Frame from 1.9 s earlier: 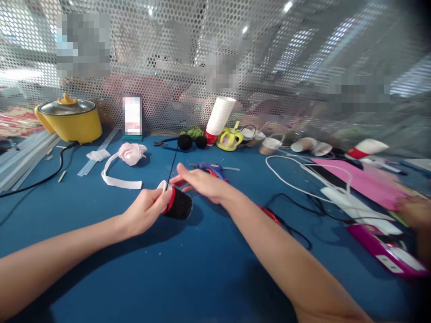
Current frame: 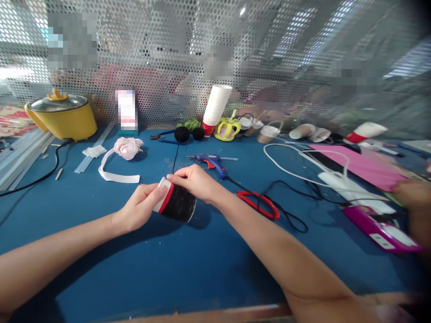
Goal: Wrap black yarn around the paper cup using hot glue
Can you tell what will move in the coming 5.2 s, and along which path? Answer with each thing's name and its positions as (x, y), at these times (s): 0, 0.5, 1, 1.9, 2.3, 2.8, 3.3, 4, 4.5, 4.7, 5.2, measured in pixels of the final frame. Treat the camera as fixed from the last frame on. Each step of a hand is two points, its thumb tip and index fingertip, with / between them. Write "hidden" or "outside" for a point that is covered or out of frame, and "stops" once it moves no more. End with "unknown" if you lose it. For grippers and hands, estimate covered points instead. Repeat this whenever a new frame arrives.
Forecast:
paper cup wrapped in black yarn: (176, 202) (166, 183) (168, 187) (170, 181) (160, 169) (165, 175) (156, 164) (167, 180) (166, 180) (168, 184) (164, 175)
black yarn strand: (174, 169) (170, 152) stops
left hand: (166, 186)/(159, 205) (153, 167)/(154, 177) (154, 168)/(156, 185) (159, 167)/(166, 178) (148, 157)/(155, 162) (155, 160)/(162, 164) (143, 153)/(150, 157) (154, 163)/(159, 173) (156, 165)/(161, 175) (160, 168)/(162, 180) (150, 160)/(155, 169)
right hand: (164, 178)/(177, 189) (189, 173)/(187, 179) (186, 190)/(184, 202) (190, 176)/(191, 187) (137, 300)/(135, 240) (185, 201)/(192, 186) (222, 145)/(214, 162) (227, 139)/(214, 155) (207, 157)/(202, 168) (245, 133)/(239, 150) (219, 160)/(222, 169)

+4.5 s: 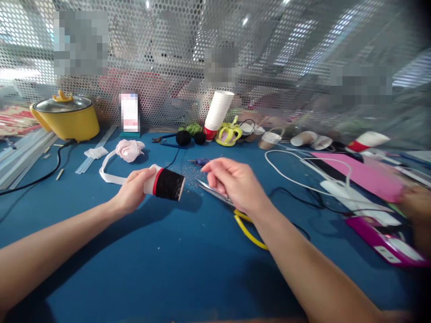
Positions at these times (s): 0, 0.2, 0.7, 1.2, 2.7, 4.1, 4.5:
paper cup wrapped in black yarn: (166, 184) (168, 188) (164, 179) (175, 190) (167, 202) (166, 197) (165, 198)
blue hot glue gun: (202, 162) (202, 162) (202, 162) (210, 159) (196, 188) (191, 200) (186, 202)
left hand: (157, 168)/(161, 178) (160, 171)/(162, 184) (150, 163)/(156, 172) (173, 180)/(171, 196) (168, 178)/(156, 193) (171, 180)/(169, 190) (171, 180)/(168, 191)
right hand: (208, 162)/(203, 172) (247, 139)/(241, 156) (219, 165)/(222, 174) (214, 169)/(214, 168) (199, 205)/(202, 206) (198, 207)/(195, 207) (197, 209)/(200, 214)

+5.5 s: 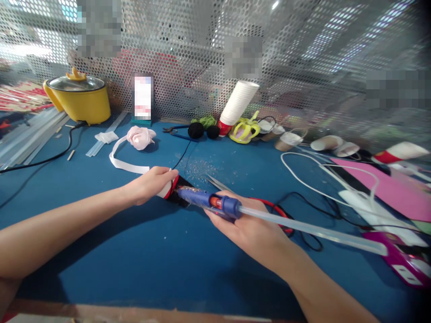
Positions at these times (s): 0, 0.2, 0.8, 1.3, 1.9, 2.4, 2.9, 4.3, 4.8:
paper cup wrapped in black yarn: (174, 190) (178, 192) (180, 193) (181, 192) (180, 193) (177, 191) (178, 191) (180, 185) (186, 197)
blue hot glue gun: (214, 203) (219, 194) (222, 191) (224, 186) (224, 185) (212, 205) (217, 201) (224, 160) (232, 162)
left hand: (182, 172)/(178, 184) (182, 171)/(179, 184) (179, 172)/(177, 186) (180, 171)/(176, 187) (180, 172)/(177, 187) (178, 171)/(172, 185) (179, 170)/(174, 186) (176, 164)/(172, 180) (185, 176)/(177, 191)
right hand: (211, 204)/(210, 210) (214, 200)/(210, 205) (217, 200)/(210, 199) (215, 196)/(213, 195) (215, 195)/(214, 197) (211, 209)/(211, 215) (213, 204)/(213, 211) (219, 158)/(228, 169) (177, 158)/(175, 165)

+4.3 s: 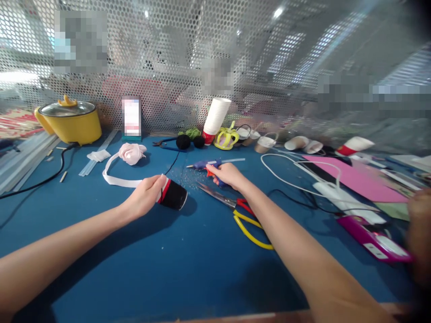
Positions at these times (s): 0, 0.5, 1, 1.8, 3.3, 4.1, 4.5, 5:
paper cup wrapped in black yarn: (172, 194) (179, 205) (177, 196) (185, 204) (188, 205) (189, 205) (190, 203) (181, 193)
black yarn strand: (173, 163) (174, 170) (187, 168) (185, 170) (184, 172) (183, 172) (186, 171) (186, 164)
left hand: (167, 175)/(164, 191) (176, 185)/(170, 201) (173, 179)/(173, 189) (179, 189)/(177, 203) (180, 195)/(180, 208) (179, 196)/(182, 207) (180, 199)/(180, 212) (173, 187)/(180, 191)
right hand: (206, 166)/(215, 175) (167, 170)/(166, 176) (186, 159)/(187, 166) (181, 165)/(185, 174) (177, 176)/(184, 183) (178, 178)/(185, 185) (182, 168)/(189, 179) (194, 174)/(191, 181)

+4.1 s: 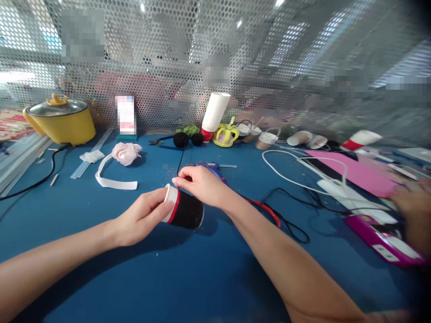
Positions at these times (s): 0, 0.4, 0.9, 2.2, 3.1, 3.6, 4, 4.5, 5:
paper cup wrapped in black yarn: (184, 209) (185, 207) (176, 196) (169, 192) (164, 184) (165, 182) (161, 188) stops
black yarn strand: (178, 173) (182, 171) (182, 164) (186, 167) (181, 162) stops
left hand: (173, 199)/(177, 211) (174, 203)/(174, 216) (166, 190)/(175, 193) (174, 198)/(181, 189) (170, 189)/(174, 181) (168, 197)/(155, 167) (175, 198)/(172, 173) (171, 195)/(171, 208) (185, 212)/(175, 210)
right hand: (173, 179)/(181, 187) (177, 168)/(186, 179) (191, 175)/(187, 182) (183, 183)/(195, 191) (207, 164)/(200, 178) (206, 170)/(208, 181) (205, 171)/(204, 190) (223, 166)/(181, 180) (214, 176)/(160, 187)

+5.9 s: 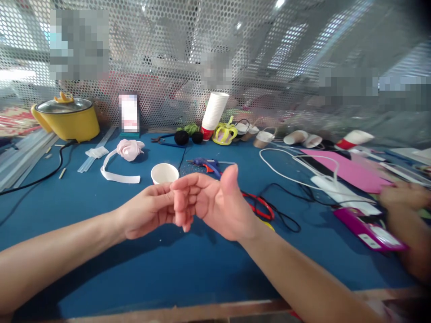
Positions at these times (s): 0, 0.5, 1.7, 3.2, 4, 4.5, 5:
left hand: (187, 192)/(187, 203) (168, 163)/(161, 174) (166, 166)/(163, 171) (174, 170)/(158, 177) (161, 228)/(166, 231) (172, 219)/(179, 228) (154, 220)/(158, 209)
right hand: (238, 159)/(176, 189) (235, 159)/(182, 179) (185, 171)/(149, 218) (215, 165)/(219, 178) (164, 272)/(164, 219) (163, 226)/(164, 224) (160, 267)/(155, 228)

